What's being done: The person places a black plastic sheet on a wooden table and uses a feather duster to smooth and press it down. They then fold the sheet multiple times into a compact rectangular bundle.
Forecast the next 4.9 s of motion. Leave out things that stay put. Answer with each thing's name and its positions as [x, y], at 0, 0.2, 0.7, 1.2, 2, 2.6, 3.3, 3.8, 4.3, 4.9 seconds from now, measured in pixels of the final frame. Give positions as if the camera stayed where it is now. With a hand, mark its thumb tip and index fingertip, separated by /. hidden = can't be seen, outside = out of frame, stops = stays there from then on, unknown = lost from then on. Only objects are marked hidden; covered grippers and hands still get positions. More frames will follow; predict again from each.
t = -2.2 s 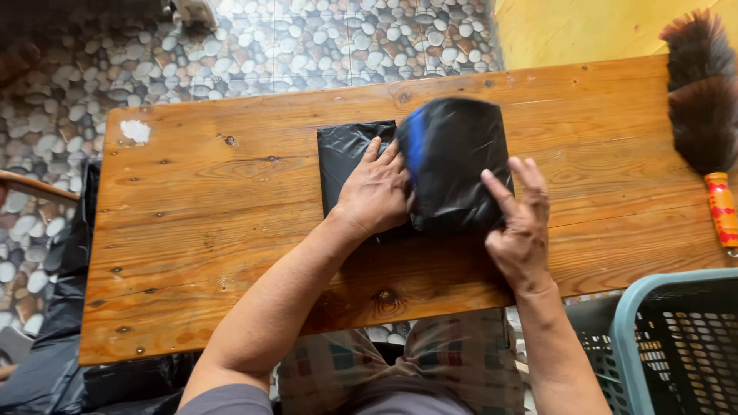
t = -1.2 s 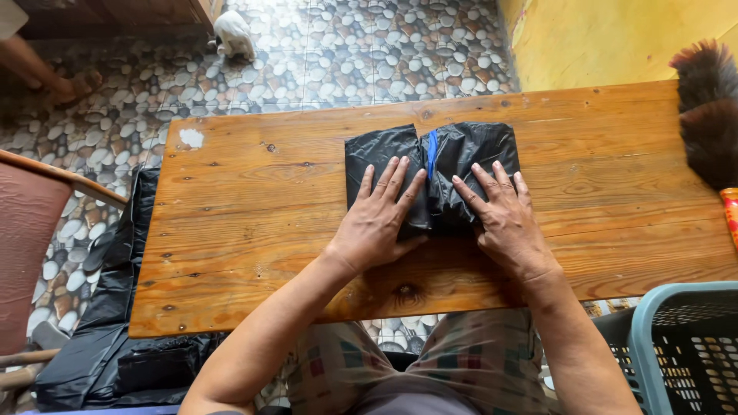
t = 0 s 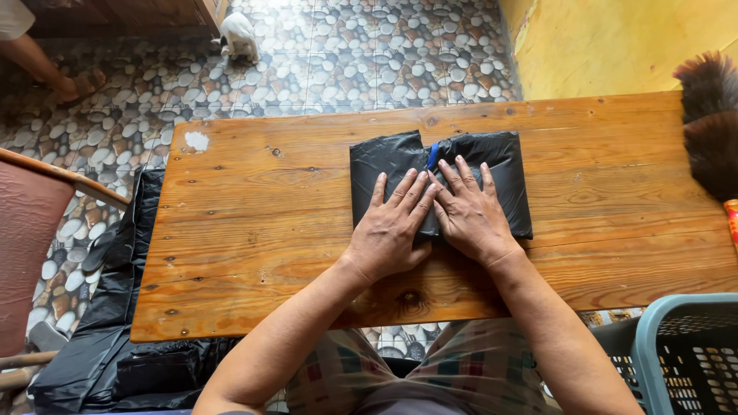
folded black plastic sheet with blue trim: [439, 186] [441, 184] [438, 186] [441, 185] [415, 181] [395, 180] [416, 181] [422, 185] [399, 250] [412, 210]
left hand: [427, 247]/[436, 186] [441, 250]/[437, 188] [451, 253]/[436, 194] [449, 253]/[434, 195] [433, 250]/[424, 184] [392, 181]/[354, 151] [394, 192]/[377, 169] [391, 183]/[374, 166] [400, 191]/[390, 206] [385, 148]/[376, 142]
right hand: [432, 203]/[427, 175] [434, 204]/[428, 176] [473, 179]/[488, 145] [498, 206]/[533, 189] [429, 227]/[458, 184] [424, 236]/[406, 195] [445, 193]/[458, 169] [432, 209]/[447, 188] [394, 197]/[396, 165] [425, 149]/[435, 167]

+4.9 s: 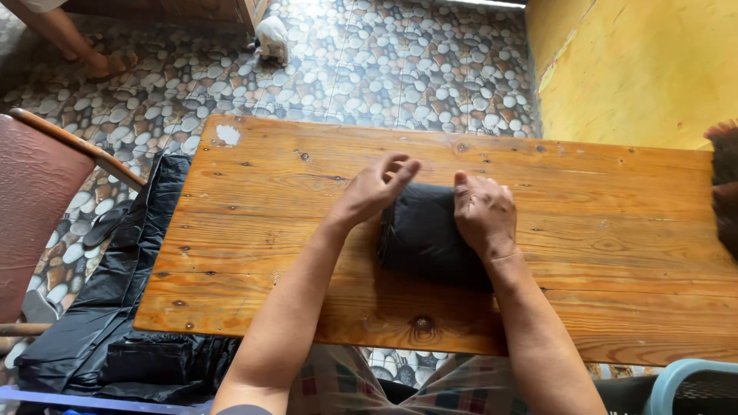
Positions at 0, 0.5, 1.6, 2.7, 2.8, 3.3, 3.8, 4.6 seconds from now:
folded black plastic sheet with blue trim: [436, 234] [444, 227] [446, 227] [445, 221] [446, 219] [443, 203] [440, 209] [449, 226]
left hand: [421, 169]/[409, 161] [437, 182]/[421, 177] [450, 202]/[422, 171] [428, 182]/[397, 159] [430, 181]/[415, 172] [416, 167]/[404, 170] [412, 172]/[404, 173] [433, 187]/[429, 190]
right hand: [457, 175]/[463, 194] [470, 173]/[476, 194] [429, 181]/[442, 189] [446, 175]/[454, 185] [445, 176]/[453, 184] [510, 154]/[502, 150] [503, 159]/[495, 190] [431, 187]/[433, 165]

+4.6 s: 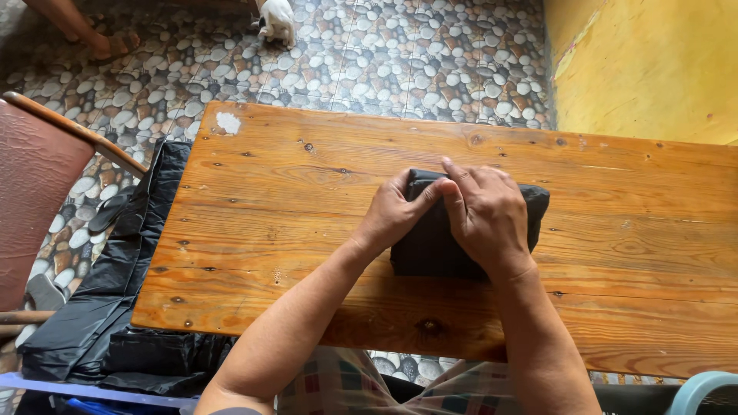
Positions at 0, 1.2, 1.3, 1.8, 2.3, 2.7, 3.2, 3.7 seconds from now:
folded black plastic sheet with blue trim: [461, 226] [497, 203] [495, 203] [495, 205] [489, 209] [461, 222] [456, 220] [455, 221]
left hand: [445, 183]/[440, 186] [477, 234]/[448, 217] [479, 230]/[452, 219] [474, 227]/[453, 226] [465, 220]/[445, 210] [436, 175]/[427, 183] [428, 173]/[423, 183] [422, 167]/[414, 191]
right hand: [444, 184]/[446, 160] [557, 149]/[533, 162] [557, 149]/[533, 163] [547, 147]/[527, 166] [528, 149]/[519, 167] [439, 168]/[452, 178] [432, 168]/[445, 178] [431, 168]/[448, 183]

